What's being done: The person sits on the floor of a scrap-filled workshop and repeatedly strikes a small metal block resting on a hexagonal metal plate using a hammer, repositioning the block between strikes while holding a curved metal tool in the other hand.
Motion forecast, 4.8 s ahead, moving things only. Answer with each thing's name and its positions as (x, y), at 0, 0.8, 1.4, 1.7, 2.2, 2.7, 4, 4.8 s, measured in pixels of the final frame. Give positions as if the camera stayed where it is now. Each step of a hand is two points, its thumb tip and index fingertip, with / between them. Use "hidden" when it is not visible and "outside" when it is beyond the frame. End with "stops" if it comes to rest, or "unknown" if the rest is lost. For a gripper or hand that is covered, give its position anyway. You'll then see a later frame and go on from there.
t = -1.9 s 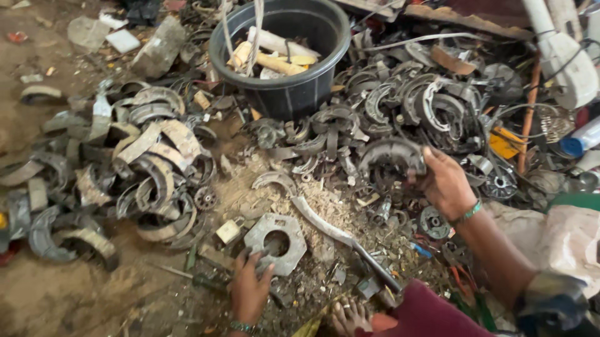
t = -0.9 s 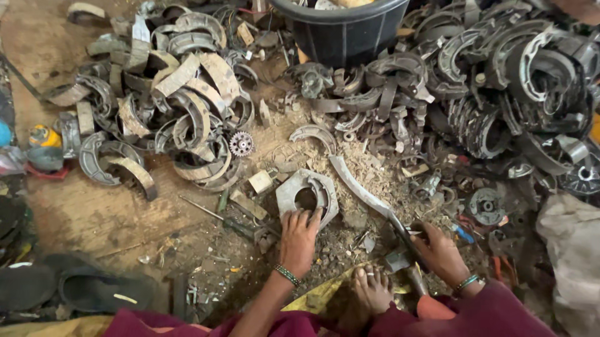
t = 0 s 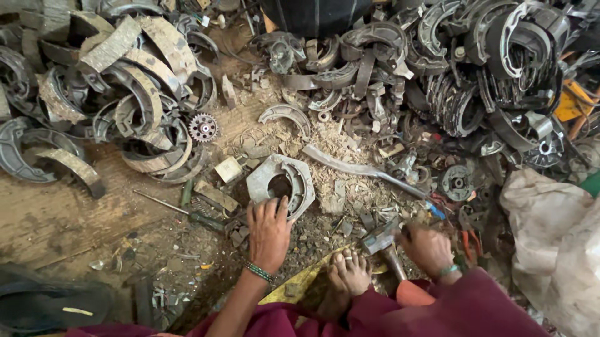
hammer with wooden handle: (385, 245) (395, 244) (385, 186) (390, 187) (481, 191) (353, 171) (367, 184) (394, 177)
left hand: (293, 221)/(285, 198) (295, 220)/(292, 199) (290, 216)/(291, 199) (287, 216)/(290, 198) (291, 217)/(291, 198) (280, 214)/(284, 197) (285, 211)/(286, 193) (289, 213)/(289, 195)
right hand: (390, 230)/(402, 229) (376, 243)/(387, 227) (373, 208)/(372, 199) (371, 209)/(361, 193) (507, 192)/(481, 169) (361, 196)/(367, 185) (367, 193)/(372, 177) (402, 186)/(389, 187)

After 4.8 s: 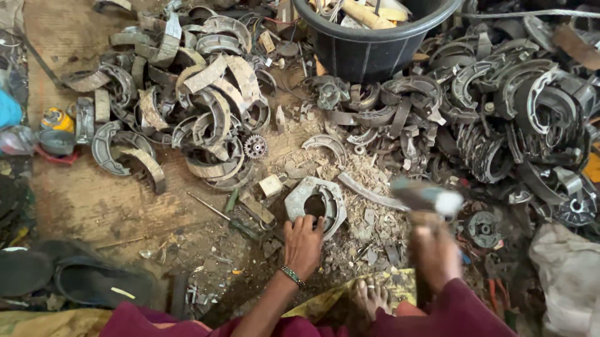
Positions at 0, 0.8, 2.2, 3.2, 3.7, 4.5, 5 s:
hammer with wooden handle: (425, 208) (530, 216) (514, 215) (433, 248) (537, 255) (539, 265) (519, 226)
right hand: (431, 218)/(417, 219) (472, 223)/(466, 206) (455, 227)/(452, 211) (386, 240)/(388, 224) (528, 254)/(523, 219) (474, 255)/(465, 226) (456, 224)/(457, 204)

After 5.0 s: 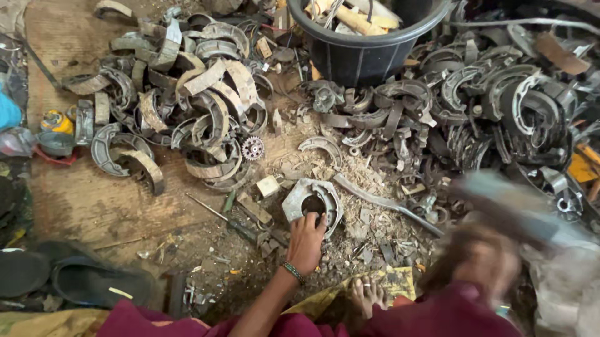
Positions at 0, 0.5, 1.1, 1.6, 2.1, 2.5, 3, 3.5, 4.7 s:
hammer with wooden handle: (506, 220) (373, 233) (359, 234) (537, 259) (441, 218) (364, 237) (525, 252) (369, 239) (369, 248)
left hand: (322, 227)/(329, 209) (317, 229)/(326, 207) (322, 229)/(333, 210) (329, 214)/(332, 198) (325, 220)/(329, 203) (322, 224)/(330, 210) (327, 222)/(331, 206) (322, 226)/(329, 204) (335, 236)/(329, 206)
right hand: (447, 219)/(448, 200) (376, 243)/(385, 234) (369, 245)/(378, 234) (475, 258)/(462, 232) (425, 226)/(420, 215) (364, 251)/(372, 234) (471, 262)/(463, 232) (365, 256)/(369, 239) (366, 256)/(376, 242)

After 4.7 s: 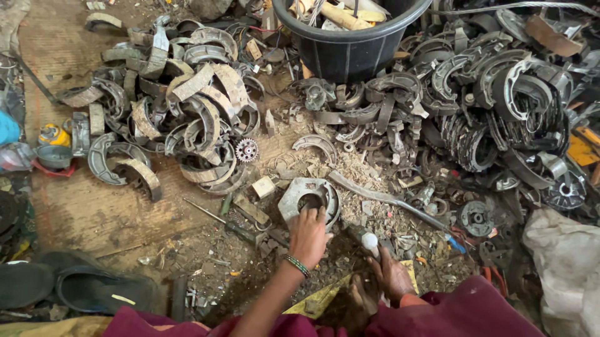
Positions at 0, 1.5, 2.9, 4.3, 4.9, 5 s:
hammer with wooden handle: (367, 243) (527, 224) (539, 221) (517, 228) (452, 209) (529, 223)
left hand: (332, 233)/(325, 203) (319, 223)/(319, 215) (320, 229)/(320, 218) (318, 225)/(317, 211) (319, 221)/(317, 213) (322, 219)/(320, 215)
right hand: (364, 251)/(374, 236) (457, 219)/(451, 196) (474, 222)/(466, 197) (458, 232)/(431, 239) (424, 224)/(413, 214) (434, 221)/(426, 214)

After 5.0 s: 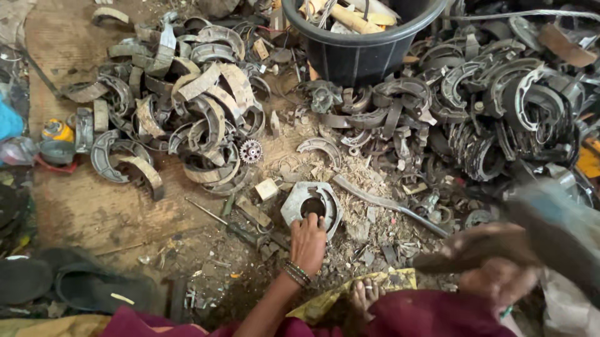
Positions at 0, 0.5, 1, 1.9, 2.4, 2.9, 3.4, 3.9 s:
curved metal brake shoe: (328, 204) (329, 204) (329, 202) (328, 205) (328, 201) (328, 203) (326, 201) (341, 214)
hammer with wooden handle: (539, 239) (410, 210) (363, 222) (407, 207) (364, 219) (546, 249) (448, 208) (368, 223)
left hand: (325, 224)/(323, 220) (326, 229)/(326, 222) (329, 228)/(327, 227) (327, 225)/(326, 219) (326, 225)/(325, 219) (326, 228)/(325, 215) (324, 227)/(326, 212) (335, 234)/(334, 230)
right hand: (441, 232)/(433, 224) (398, 229)/(404, 209) (375, 234)/(381, 219) (405, 229)/(406, 213) (376, 232)/(384, 216) (478, 239)/(461, 217) (421, 226)/(417, 218) (377, 237)/(385, 231)

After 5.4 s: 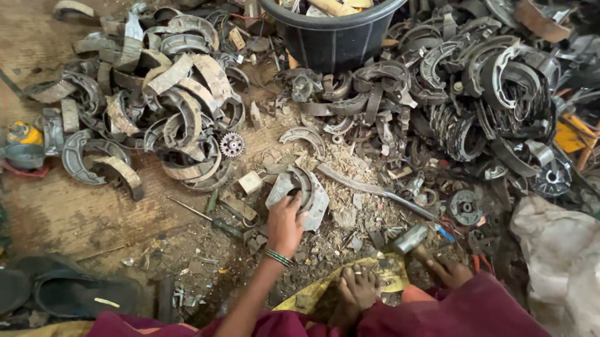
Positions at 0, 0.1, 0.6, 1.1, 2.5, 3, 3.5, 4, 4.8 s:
curved metal brake shoe: (304, 185) (303, 184) (292, 184) (298, 183) (296, 199) (298, 199) stops
long curved metal blade: (377, 190) (377, 190) (373, 189) (373, 188) (323, 204) (323, 199) (512, 238) (517, 206) (503, 237)
left hand: (307, 210)/(302, 186) (307, 202)/(300, 184) (293, 188)/(297, 176) (298, 195)/(284, 176) (297, 209)/(290, 195) (295, 203)/(291, 196) stops
right hand: (416, 258)/(418, 244) (415, 287)/(406, 250) (408, 209)/(415, 194) (400, 202)/(411, 183) (341, 243)/(350, 233) (342, 227)/(352, 231) (426, 219)/(412, 210) (454, 200)/(439, 191) (411, 211)/(412, 197)

